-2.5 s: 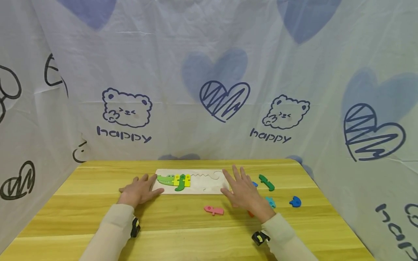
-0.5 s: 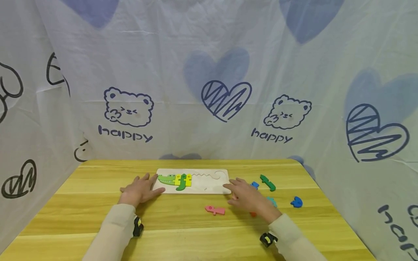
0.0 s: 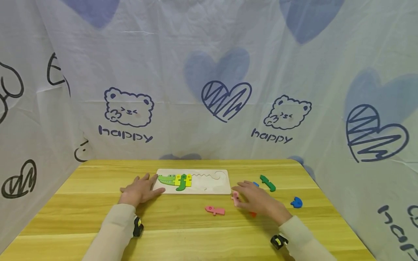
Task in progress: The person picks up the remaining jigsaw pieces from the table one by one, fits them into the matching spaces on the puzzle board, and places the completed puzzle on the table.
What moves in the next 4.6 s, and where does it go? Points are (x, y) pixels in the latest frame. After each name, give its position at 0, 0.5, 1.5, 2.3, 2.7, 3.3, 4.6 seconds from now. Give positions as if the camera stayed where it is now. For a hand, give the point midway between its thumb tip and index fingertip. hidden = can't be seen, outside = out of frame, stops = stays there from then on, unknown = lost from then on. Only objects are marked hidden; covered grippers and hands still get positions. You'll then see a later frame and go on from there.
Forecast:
orange jigsaw piece: (253, 213) (253, 206) (250, 208) (250, 211) (250, 212) (250, 210) (237, 199)
right hand: (231, 192) (241, 200) (248, 208) (246, 205) (245, 207) (246, 207) (231, 197)

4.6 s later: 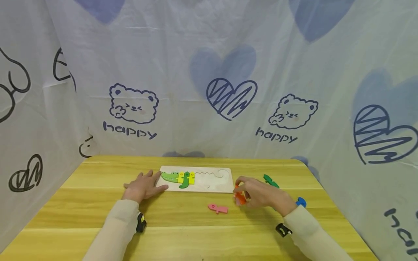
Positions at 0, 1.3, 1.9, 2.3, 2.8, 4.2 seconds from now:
orange jigsaw piece: (240, 198) (218, 183) (209, 179) (204, 178) (200, 178) (196, 179)
right hand: (235, 196) (215, 181) (207, 177) (202, 176) (198, 176) (195, 177)

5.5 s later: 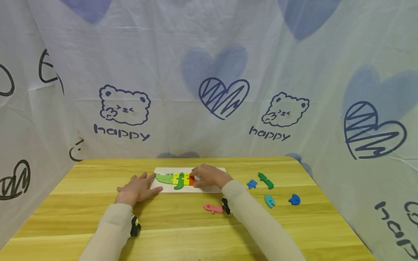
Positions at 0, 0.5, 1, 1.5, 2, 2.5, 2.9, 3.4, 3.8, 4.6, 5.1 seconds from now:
light pink jigsaw piece: (233, 197) (233, 197) (233, 197) (233, 197) (233, 197) (233, 197) (234, 197) (234, 197) (233, 197) (231, 192) (224, 186)
right hand: (191, 178) (207, 171) (222, 178) (227, 187) (227, 191) (227, 193) (229, 195) (229, 194) (230, 195) (227, 189) (221, 183)

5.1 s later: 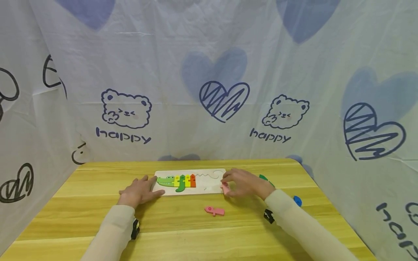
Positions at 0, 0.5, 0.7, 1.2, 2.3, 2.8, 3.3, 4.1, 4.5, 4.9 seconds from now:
light pink jigsaw piece: (225, 188) (218, 184) (216, 183) (210, 180) (198, 179) stops
right hand: (222, 185) (214, 181) (212, 180) (206, 178) (196, 178) stops

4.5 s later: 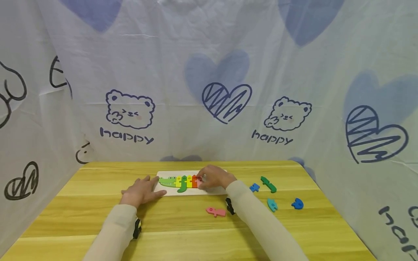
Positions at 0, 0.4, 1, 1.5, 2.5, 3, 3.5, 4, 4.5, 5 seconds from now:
right hand: (197, 180) (197, 180) (197, 180) (197, 180) (204, 188) (210, 199) (214, 205) (212, 209) stops

